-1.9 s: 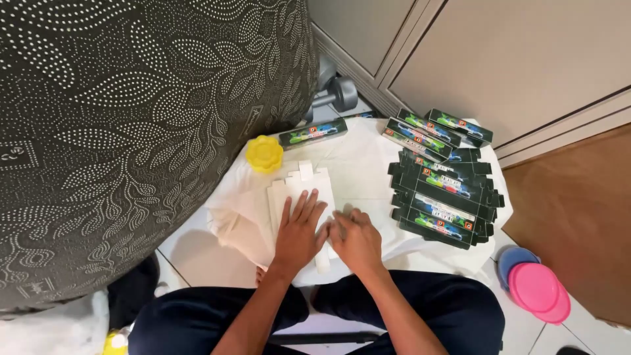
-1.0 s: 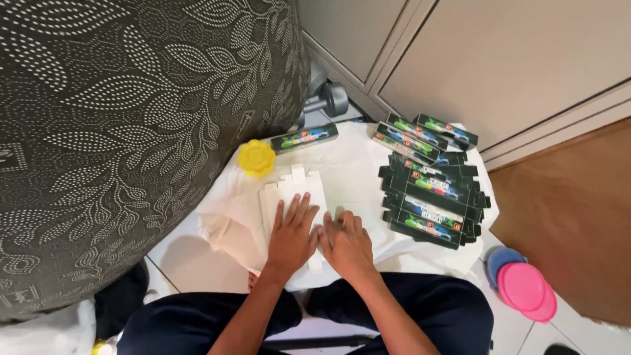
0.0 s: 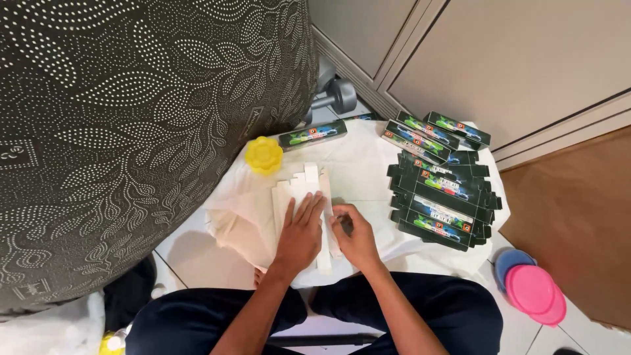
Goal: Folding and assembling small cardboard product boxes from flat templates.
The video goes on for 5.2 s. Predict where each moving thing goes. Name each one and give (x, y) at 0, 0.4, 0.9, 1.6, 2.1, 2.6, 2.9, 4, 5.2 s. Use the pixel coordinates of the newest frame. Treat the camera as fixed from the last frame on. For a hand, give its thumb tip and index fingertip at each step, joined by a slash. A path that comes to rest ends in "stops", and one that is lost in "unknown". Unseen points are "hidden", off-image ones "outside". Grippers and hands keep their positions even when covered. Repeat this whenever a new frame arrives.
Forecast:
cardboard box template, white inside and black printed outside: (304, 217) (309, 219) (309, 219) (306, 221) (309, 225) (309, 229) (310, 229) (313, 229) (312, 223)
right hand: (331, 220)/(331, 210) (338, 219)/(342, 208) (340, 220)/(343, 202) (320, 224)/(318, 210) (322, 226)/(318, 215) (325, 225)/(325, 201) stops

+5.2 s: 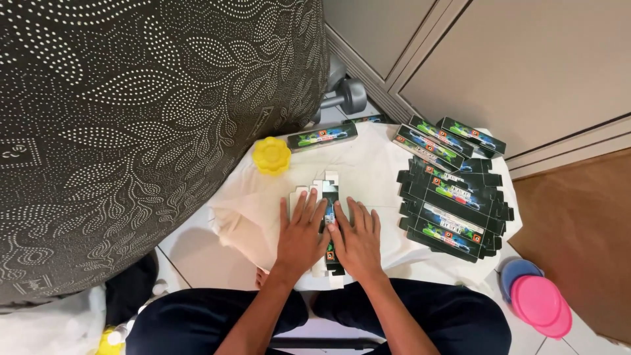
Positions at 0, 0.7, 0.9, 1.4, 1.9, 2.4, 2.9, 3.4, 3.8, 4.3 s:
cardboard box template, white inside and black printed outside: (318, 228) (316, 225) (314, 222) (313, 221) (312, 216) (314, 213) stops
right hand: (329, 226)/(335, 204) (329, 228)/(334, 207) (328, 229)/(334, 205) (327, 229)/(333, 208) (325, 231)/(333, 206) (326, 232)/(335, 210) (320, 242)/(337, 219) (324, 260)/(343, 231) (332, 271)/(346, 241) (332, 242)/(345, 208)

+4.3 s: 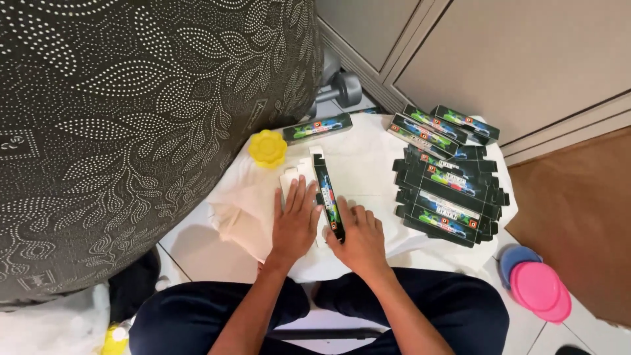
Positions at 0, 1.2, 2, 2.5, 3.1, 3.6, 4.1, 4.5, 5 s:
cardboard box template, white inside and black printed outside: (312, 204) (315, 199) (317, 206) (316, 226) (315, 225) (314, 221) stops
left hand: (320, 207)/(314, 182) (331, 213)/(321, 182) (329, 218)/(324, 191) (328, 217)/(325, 205) (325, 216)/(327, 201) (322, 217)/(326, 198) (319, 211)/(320, 196) (322, 217)/(324, 196) (323, 217)/(325, 192)
right hand: (328, 233)/(340, 199) (332, 215)/(330, 207) (341, 220)/(344, 206) (329, 210)/(335, 191) (328, 214)/(334, 193) (326, 214)/(334, 193) (324, 219)/(329, 197) (325, 217)/(332, 195) (326, 214)/(333, 192)

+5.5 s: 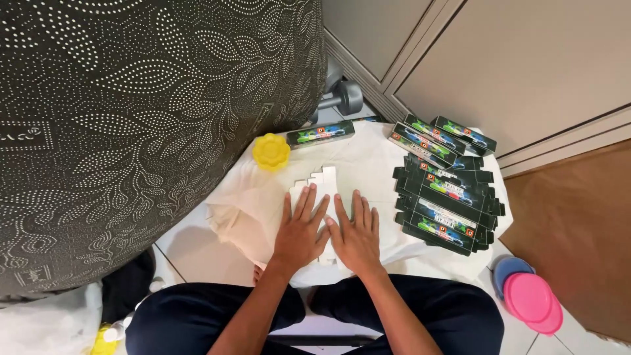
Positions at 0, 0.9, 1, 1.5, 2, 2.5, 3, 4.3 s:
right hand: (328, 219)/(337, 198) (324, 224)/(337, 205) (324, 224)/(337, 205) (328, 225)/(337, 207) (328, 224)/(337, 211) (324, 230)/(338, 217) (325, 237)/(339, 225) (323, 241)/(339, 220)

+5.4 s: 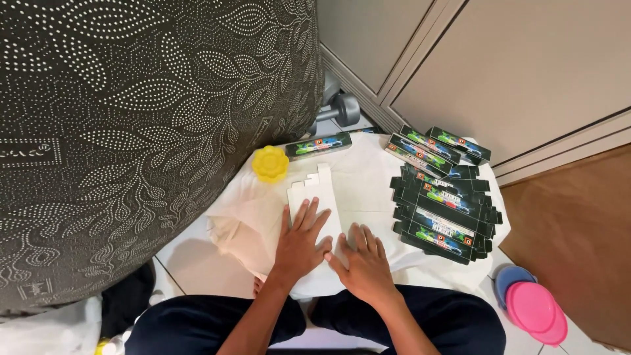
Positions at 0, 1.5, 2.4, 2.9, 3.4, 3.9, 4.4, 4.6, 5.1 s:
cardboard box template, white inside and black printed outside: (315, 220) (316, 215) (317, 220) (320, 221) (315, 221) (316, 225) (323, 233) stops
left hand: (329, 241)/(326, 211) (331, 238)/(329, 208) (333, 241)/(330, 205) (334, 239)/(331, 212) (329, 240)/(330, 214) (328, 236)/(329, 213) (334, 245)/(337, 223) (334, 244)/(338, 221) (330, 240)/(338, 214)
right hand: (329, 258)/(343, 241) (338, 247)/(349, 227) (338, 235)/(338, 225) (344, 239)/(364, 204) (328, 239)/(331, 214) (332, 229)/(334, 213) (337, 222)/(346, 203) (336, 222)/(347, 207) (328, 235)/(344, 214)

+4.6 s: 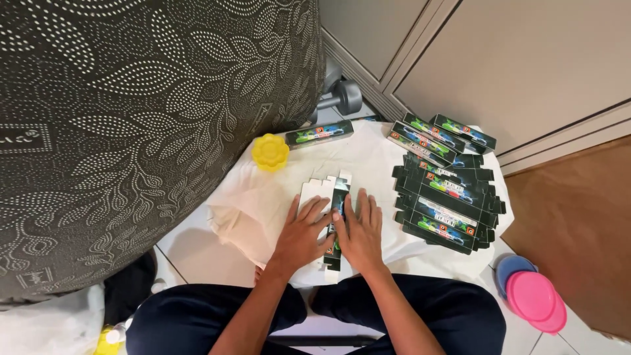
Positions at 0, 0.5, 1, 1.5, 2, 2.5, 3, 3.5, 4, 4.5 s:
cardboard box template, white inside and black printed outside: (321, 224) (321, 220) (319, 214) (318, 213) (317, 213) (317, 211) (325, 211) (326, 211) (322, 212) (314, 217)
left hand: (332, 235)/(336, 212) (329, 231)/(336, 205) (330, 229)/(332, 201) (328, 223)/(331, 202) (329, 224)/(328, 198) (323, 216)/(322, 190) (326, 220)/(326, 195) (327, 222)/(327, 197) (327, 223)/(326, 196) (321, 209)/(322, 190)
right hand: (334, 214)/(345, 198) (326, 226)/(343, 206) (327, 228)/(342, 207) (323, 248)/(341, 216) (327, 278)/(344, 234) (330, 244)/(346, 224) (357, 231)/(351, 221) (348, 227)/(344, 223) (340, 230)/(337, 228) (324, 231)/(326, 224)

